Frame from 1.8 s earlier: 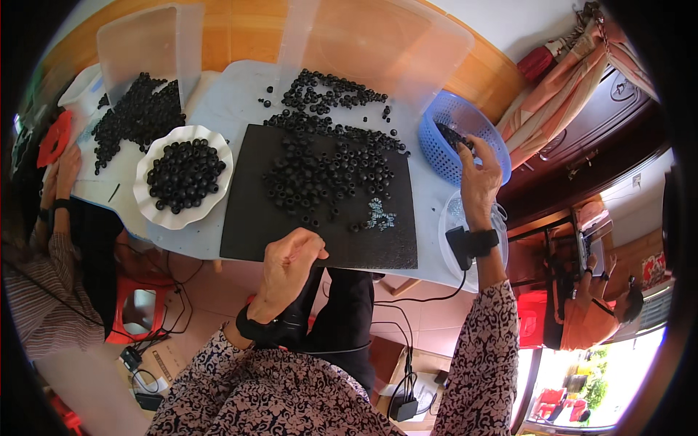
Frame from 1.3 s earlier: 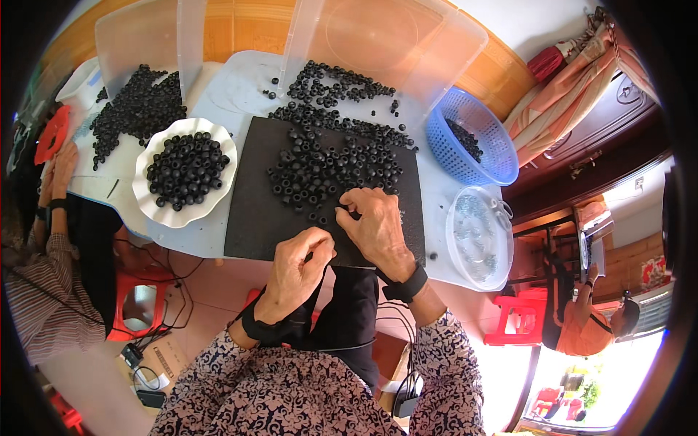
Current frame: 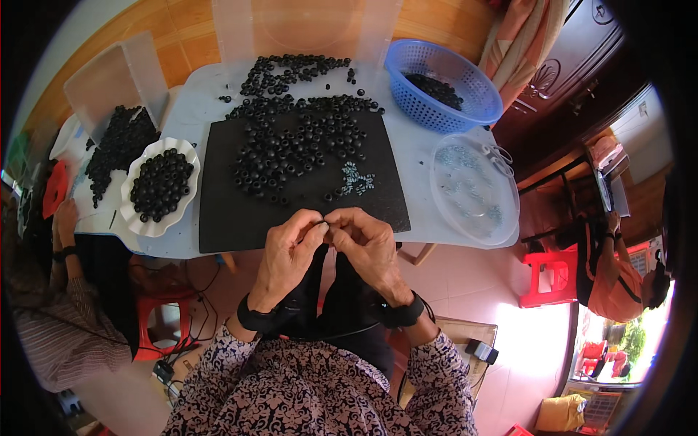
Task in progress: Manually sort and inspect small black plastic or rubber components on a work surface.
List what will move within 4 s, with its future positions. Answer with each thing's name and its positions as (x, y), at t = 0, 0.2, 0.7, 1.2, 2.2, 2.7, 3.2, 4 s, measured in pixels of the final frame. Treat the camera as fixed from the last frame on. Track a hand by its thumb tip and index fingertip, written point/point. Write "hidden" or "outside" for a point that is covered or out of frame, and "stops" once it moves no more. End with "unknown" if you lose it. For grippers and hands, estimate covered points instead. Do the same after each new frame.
right hand: (333, 231)/(329, 223) (331, 231)/(326, 220) (339, 221)/(332, 213) (366, 202)/(362, 192) (370, 193)/(368, 183) (382, 155)/(375, 144) (385, 154)/(387, 149) (325, 216)/(320, 210)

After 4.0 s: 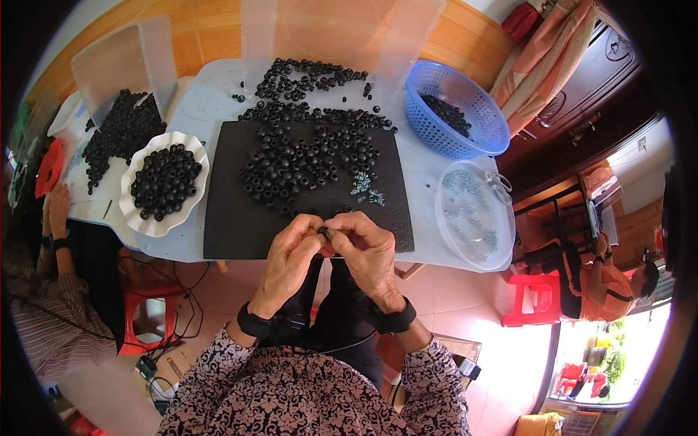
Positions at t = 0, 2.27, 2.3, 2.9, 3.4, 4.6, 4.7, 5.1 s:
left hand: (319, 234)/(325, 233) (314, 237)/(326, 229) (315, 237)/(326, 228) (316, 233)/(325, 226) (315, 227)/(323, 223) (303, 213)/(321, 220) stops
right hand: (333, 232)/(329, 225) (331, 235)/(327, 220) (331, 235)/(327, 218) (322, 238)/(324, 214) (318, 231)/(322, 208) (377, 168)/(370, 162) (365, 172)/(359, 165) (344, 188)/(341, 174)

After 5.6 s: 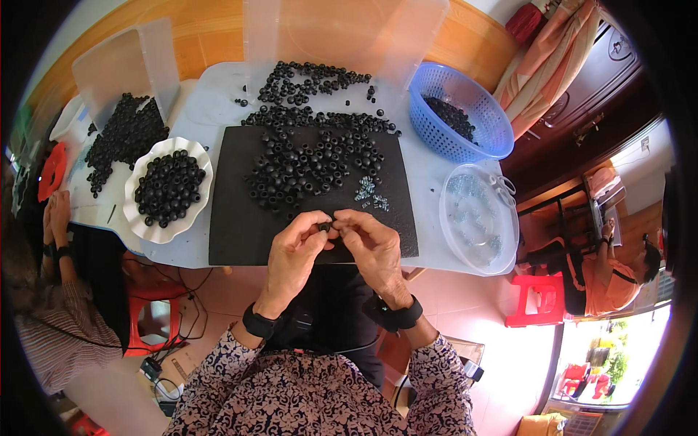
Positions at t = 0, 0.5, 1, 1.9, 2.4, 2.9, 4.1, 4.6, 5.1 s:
small black plastic cap: (325, 226) (327, 232) (325, 229) (324, 228) (325, 229) (326, 230) (323, 229) (342, 247) (326, 251)
left hand: (324, 233)/(331, 220) (327, 240)/(328, 223) (326, 238)/(328, 222) (327, 235)/(329, 224) (326, 236)/(330, 225) (326, 237)/(330, 228) (322, 235)/(324, 226) (341, 259)/(341, 242) (326, 256)/(326, 246)
right hand: (341, 233)/(333, 219) (338, 236)/(334, 226) (365, 224)/(362, 213) (369, 213)/(364, 201) (382, 220)/(385, 207) (368, 230)/(367, 222) (337, 223)/(329, 212) (345, 231)/(340, 217) (315, 211)/(305, 200)

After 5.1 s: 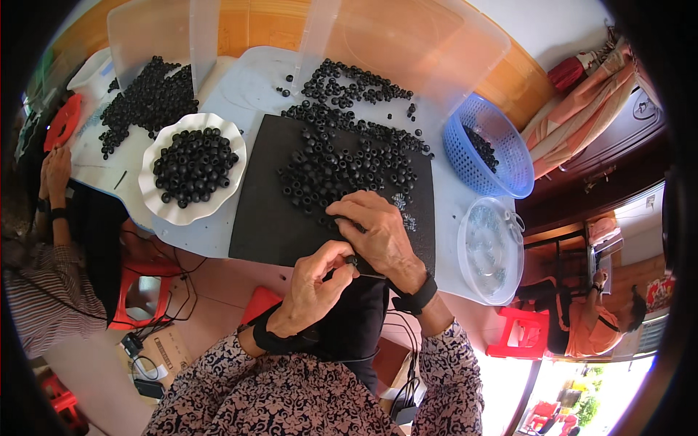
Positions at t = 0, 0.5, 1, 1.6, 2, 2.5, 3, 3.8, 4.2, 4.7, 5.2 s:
small black plastic cap: (351, 261) (347, 254) (364, 245) (369, 254) (365, 252) (365, 248) (364, 250) (498, 152) hidden hidden hidden
small black insert: hidden (353, 213) (371, 242) hidden hidden hidden hidden hidden hidden hidden hidden
left hand: (351, 266)/(352, 255) (347, 262)/(351, 251) (362, 252)/(368, 242) (363, 258)/(371, 252) (359, 256)/(367, 252) (360, 252)/(367, 248) (357, 251)/(364, 249) (361, 239)/(366, 242) (359, 245)/(363, 245) (357, 243)/(361, 247) (360, 237)/(365, 239)
right hand: (347, 219)/(340, 206) (354, 219)/(354, 206) (377, 245)/(369, 234) (379, 257)/(370, 248) (375, 251)/(370, 241) (369, 258)/(367, 236) (357, 257)/(366, 237) (493, 157)/(499, 148) (379, 184)/(377, 170) (351, 204)/(345, 191) (385, 229)/(382, 222)

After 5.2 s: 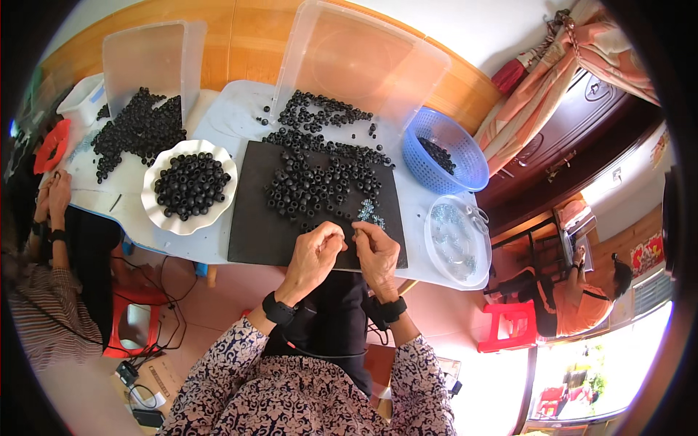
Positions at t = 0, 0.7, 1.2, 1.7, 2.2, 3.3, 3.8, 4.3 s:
left hand: (338, 239)/(342, 241) (339, 243)/(342, 245) (341, 250)/(344, 248) (344, 253)/(346, 253) stops
right hand: (359, 232)/(355, 226) (355, 240)/(352, 233) (354, 150)/(356, 140) (340, 156)/(345, 147) (328, 154)/(333, 145) (332, 148)/(336, 153) (307, 148)/(303, 144) (319, 157)/(321, 153)

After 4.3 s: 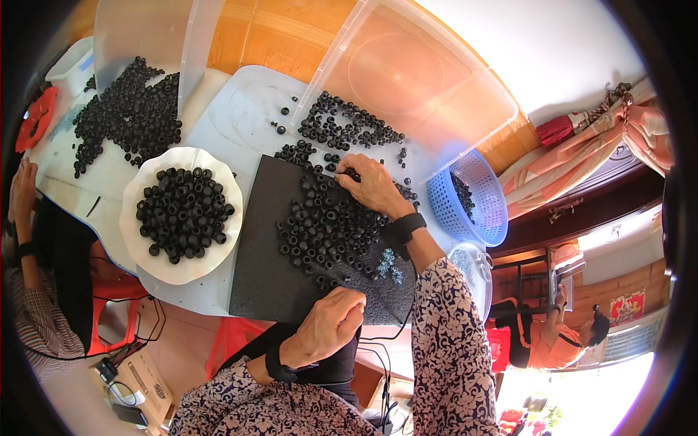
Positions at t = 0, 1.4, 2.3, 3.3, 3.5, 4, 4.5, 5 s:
right hand: (339, 179)/(341, 174) (354, 173)/(356, 166) (338, 176)/(340, 172) (359, 257)/(355, 251) (368, 249)/(364, 240) (345, 252)/(338, 243) (373, 287)/(375, 273) (366, 280)/(360, 264)

